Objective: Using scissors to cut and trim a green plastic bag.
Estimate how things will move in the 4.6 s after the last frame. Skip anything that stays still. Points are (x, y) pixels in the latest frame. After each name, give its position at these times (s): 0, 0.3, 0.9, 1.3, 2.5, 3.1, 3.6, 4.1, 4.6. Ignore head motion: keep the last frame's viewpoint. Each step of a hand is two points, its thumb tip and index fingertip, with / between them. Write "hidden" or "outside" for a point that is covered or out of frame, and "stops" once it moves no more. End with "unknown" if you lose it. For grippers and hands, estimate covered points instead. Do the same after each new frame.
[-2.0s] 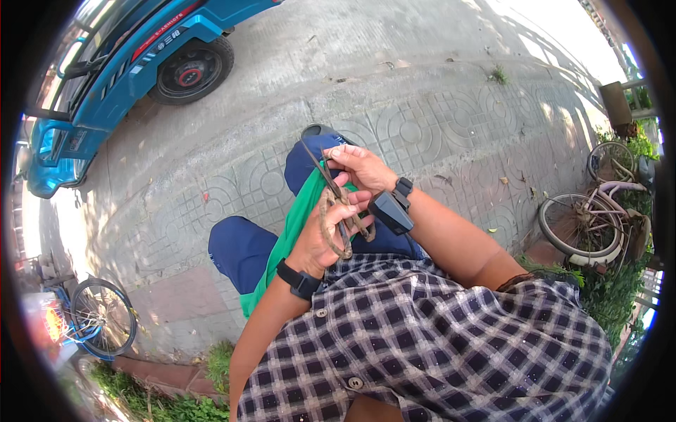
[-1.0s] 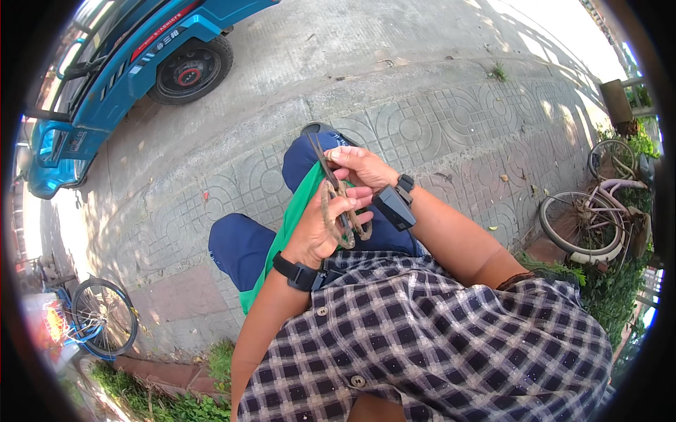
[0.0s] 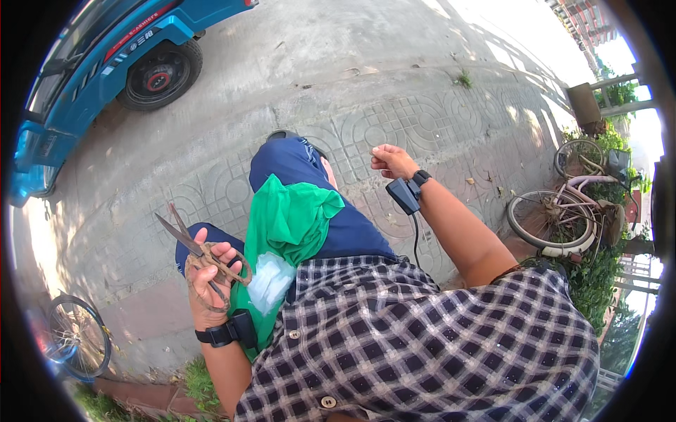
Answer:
large rusty metal scissors: (202, 254) (215, 264) (260, 221) (274, 214) (265, 210) stops
left hand: (215, 267)/(207, 232) (227, 270)/(218, 240) (280, 235)/(259, 211) (294, 229)/(271, 204) (285, 218)/(256, 198) (289, 221)/(259, 198) (287, 221)/(259, 199) stops
right hand: (371, 149)/(370, 154) (322, 144)/(323, 148) (251, 172)/(253, 173) (253, 174)/(252, 176) (255, 183)/(256, 187) stops

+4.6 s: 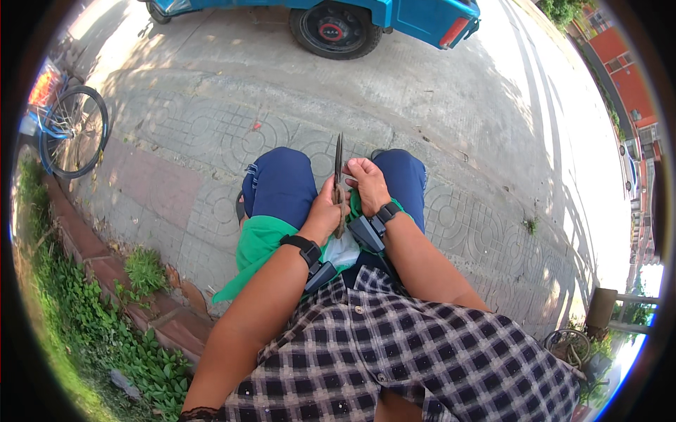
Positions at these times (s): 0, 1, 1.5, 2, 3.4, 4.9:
large rusty metal scissors: (338, 186) (338, 186) (342, 189) (342, 188) (340, 189) (319, 186)
left hand: (348, 210)/(341, 174) (348, 208)/(339, 171) (350, 211)/(341, 173) (347, 209)/(342, 172) (348, 216)/(344, 176) (336, 200)/(321, 170)
right hand: (349, 161)/(347, 164) (349, 163)/(346, 167) (351, 162)/(347, 166) (347, 165)/(344, 169) (351, 166)/(345, 173) (343, 174)/(341, 169)

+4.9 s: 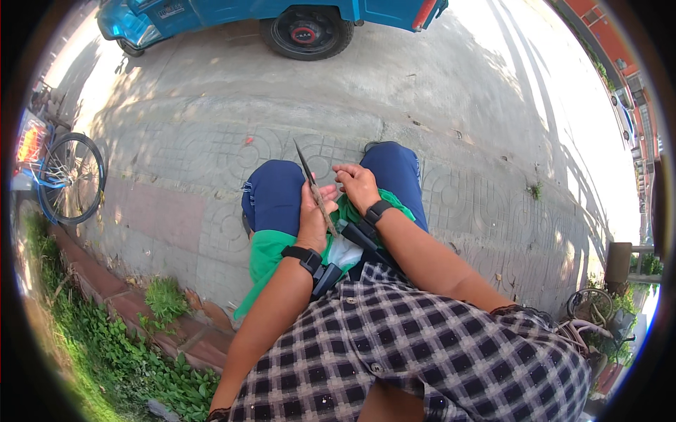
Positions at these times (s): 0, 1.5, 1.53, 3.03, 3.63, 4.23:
large rusty metal scissors: (316, 191) (344, 195) (347, 197) (349, 225) (349, 217) (370, 187)
green cloth-like bag: (270, 251) (396, 218) (392, 221) (389, 234) (382, 225) (393, 227)
left hand: (334, 202)/(316, 175) (363, 204)/(347, 182) (366, 207)/(351, 185) (356, 247)/(356, 217) (367, 226)/(356, 209) (380, 200)/(375, 176)
right hand: (338, 174)/(335, 170) (448, 239)/(450, 224) (442, 247)/(446, 232) (429, 240)/(429, 231) (391, 209)/(405, 198) (412, 217)/(415, 213)

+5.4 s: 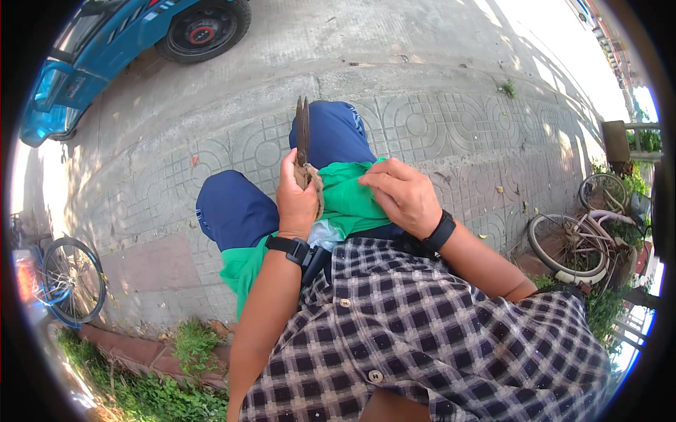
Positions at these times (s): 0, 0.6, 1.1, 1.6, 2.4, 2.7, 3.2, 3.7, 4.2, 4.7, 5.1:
large rusty metal scissors: (303, 166) (276, 174) (284, 175) (296, 176) (279, 199) (292, 226) (295, 225) (285, 224) (294, 225) stops
green cloth-like bag: (342, 200) (324, 202) (330, 208) (335, 214) (327, 204) (331, 208) (330, 208) (326, 207) (331, 208) stops
left hand: (314, 176)/(298, 149) (297, 181)/(272, 154) (306, 184)/(284, 153) (318, 186)/(300, 156) (302, 198)/(279, 176) (311, 241)/(282, 201) (309, 241)/(293, 202) stops
right hand: (378, 187)/(367, 181) (336, 183)/(339, 176) (336, 190)/(335, 185) (337, 198)/(333, 197) (331, 173)/(325, 167) (325, 173)/(318, 166) (324, 170)/(316, 164) (322, 172)/(314, 167) stops

